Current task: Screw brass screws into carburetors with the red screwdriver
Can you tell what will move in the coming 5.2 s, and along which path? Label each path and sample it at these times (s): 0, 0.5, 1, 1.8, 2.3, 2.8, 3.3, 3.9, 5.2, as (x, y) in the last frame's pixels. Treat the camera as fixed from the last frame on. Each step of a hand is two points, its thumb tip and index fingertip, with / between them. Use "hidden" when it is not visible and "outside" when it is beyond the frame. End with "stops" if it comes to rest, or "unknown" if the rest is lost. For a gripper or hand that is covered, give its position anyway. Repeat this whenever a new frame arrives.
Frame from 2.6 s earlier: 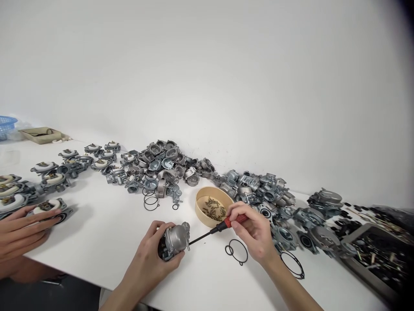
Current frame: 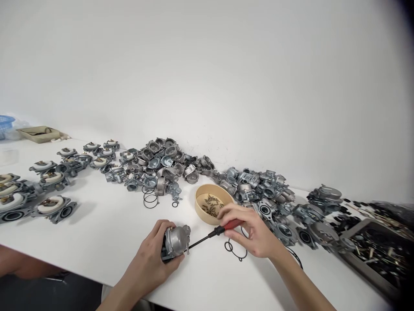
red-handled screwdriver: (220, 230) (219, 231) (229, 214) (221, 219) (218, 221) stops
left hand: (177, 249)/(178, 231) (177, 250)/(179, 232) (181, 255)/(179, 232) (182, 256)/(181, 234) (180, 255)/(178, 236) (179, 255)/(176, 233) (178, 255)/(176, 234) stops
right hand: (223, 228)/(221, 228) (219, 227)/(222, 228) (233, 212)/(233, 212) (224, 215)/(225, 215) (223, 214)/(221, 219) (223, 211)/(221, 219) (223, 217)/(221, 216) (224, 211)/(222, 217) (223, 213)/(220, 216)

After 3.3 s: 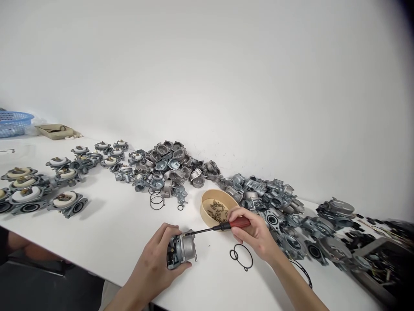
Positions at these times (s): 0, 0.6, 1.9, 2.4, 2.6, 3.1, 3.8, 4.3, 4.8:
red-handled screwdriver: (224, 226) (224, 229) (223, 228) (222, 228) (222, 229) (220, 222) (199, 238) stops
assembled metal carburetor: (182, 250) (181, 252) (180, 249) (179, 249) (178, 249) (164, 228) (181, 256) (278, 259) (333, 243)
left hand: (183, 259)/(183, 237) (183, 257)/(183, 237) (181, 256)/(181, 236) (182, 255)/(182, 237) (182, 257)/(181, 237) (175, 232)/(162, 220) (188, 266)/(183, 242) (186, 278)/(196, 248) (174, 267)/(185, 257)
right hand: (231, 224)/(228, 223) (232, 217)/(229, 224) (231, 219)/(228, 223) (228, 217)/(228, 227) (226, 228)/(227, 228) (222, 223)/(219, 222) (200, 259)/(194, 228) (263, 269)/(268, 234) (324, 253)/(314, 232)

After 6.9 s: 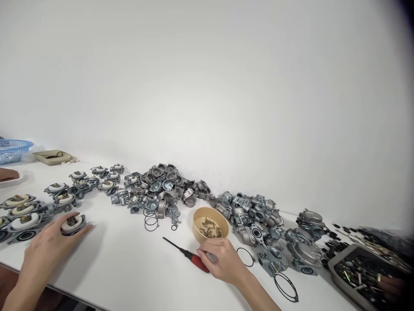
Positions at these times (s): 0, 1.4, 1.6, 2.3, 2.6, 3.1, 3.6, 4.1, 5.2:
carburetor body with white float: (74, 225) (182, 261) (183, 261) (180, 261) (180, 260) (180, 260) (177, 265) (177, 265) (181, 264)
metal carburetor bowl cover: hidden hidden hidden (195, 199) (199, 197) (201, 208) (175, 226) (176, 243) (195, 233)
left hand: (90, 221)/(77, 215) (177, 283)/(182, 244) (177, 282)/(183, 248) (178, 286)/(186, 251) (177, 285)/(181, 243) (178, 281)/(181, 241) (168, 244)/(169, 228) (163, 245)/(166, 259) (175, 279)/(175, 245)
right hand: (201, 250)/(202, 260) (202, 256)/(203, 260) (203, 229)/(201, 233) (191, 199)/(193, 197) (197, 193)/(198, 195) (206, 201)/(204, 202) (181, 216)/(177, 220) (185, 258)/(169, 227) (191, 245)/(192, 224)

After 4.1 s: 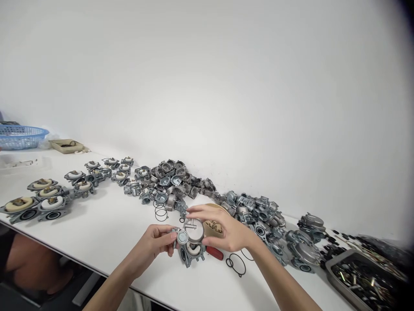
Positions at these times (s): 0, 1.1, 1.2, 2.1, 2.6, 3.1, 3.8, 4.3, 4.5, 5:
carburetor body with white float: (192, 251) (191, 251) (190, 252) (191, 254) (187, 258) stops
metal carburetor bowl cover: (192, 231) (206, 225) (206, 224) (193, 245) (191, 254) (189, 257) (192, 253) stops
small brass screws: hidden hidden hidden hidden hidden hidden hidden hidden (217, 223) (201, 240)
left hand: (181, 231)/(182, 245) (187, 263)/(185, 234) (185, 263)/(185, 235) (189, 268)/(183, 226) (188, 270)/(183, 228) (184, 271)/(179, 233) (188, 267)/(181, 229) (188, 271)/(180, 228) (187, 269)/(182, 228) (190, 269)/(185, 229)
right hand: (201, 244)/(186, 217) (203, 235)/(203, 217) (204, 234)/(204, 217) (187, 262)/(190, 237) (207, 216)/(200, 219) (225, 229)/(222, 230) (221, 228)/(215, 231) (225, 232)/(216, 234) (224, 226)/(217, 226) (202, 240)/(197, 240)

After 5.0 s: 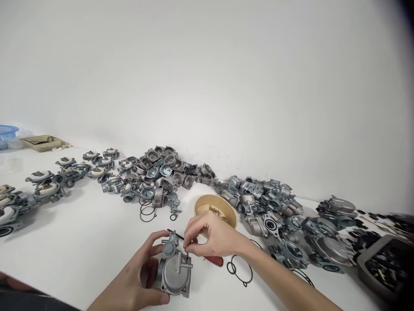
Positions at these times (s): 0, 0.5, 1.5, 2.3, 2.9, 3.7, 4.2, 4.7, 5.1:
metal carburetor bowl cover: (176, 270) (178, 267) (179, 266) (179, 265) (172, 254) (177, 264) stops
left hand: (170, 299)/(171, 234) (172, 297)/(174, 232) (175, 298)/(172, 233) (179, 293)/(170, 233) (179, 289)/(169, 235) (175, 287)/(177, 230) (166, 269)/(176, 244) (173, 284)/(182, 251) (180, 284)/(180, 254)
right hand: (189, 251)/(182, 252) (193, 253)/(184, 257) (190, 255)/(187, 260) (190, 248)/(188, 249) (176, 268)/(179, 284) (197, 269)/(172, 256) (196, 263)/(184, 258) (194, 263)/(193, 275) (197, 274)/(197, 286)

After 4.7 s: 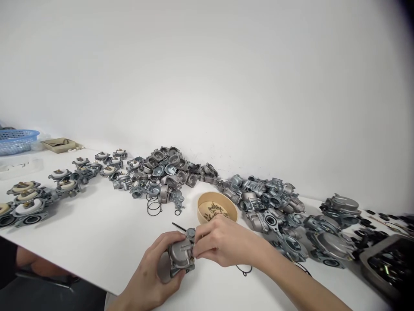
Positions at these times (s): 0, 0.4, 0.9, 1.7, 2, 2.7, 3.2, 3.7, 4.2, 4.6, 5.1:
red-handled screwdriver: (181, 228) (181, 228) (205, 241) (200, 226) (198, 228) (198, 227) (195, 233) (196, 232) (194, 235) (196, 232) (197, 237)
right hand: (197, 249)/(196, 259) (199, 258)/(200, 268) (213, 246)/(212, 246) (210, 209)/(194, 209) (205, 210)/(189, 209) (206, 210)/(184, 200) (202, 225)/(178, 220) (193, 231)/(180, 217) (196, 226)/(175, 223) (194, 231)/(185, 220) (197, 228)/(181, 219)

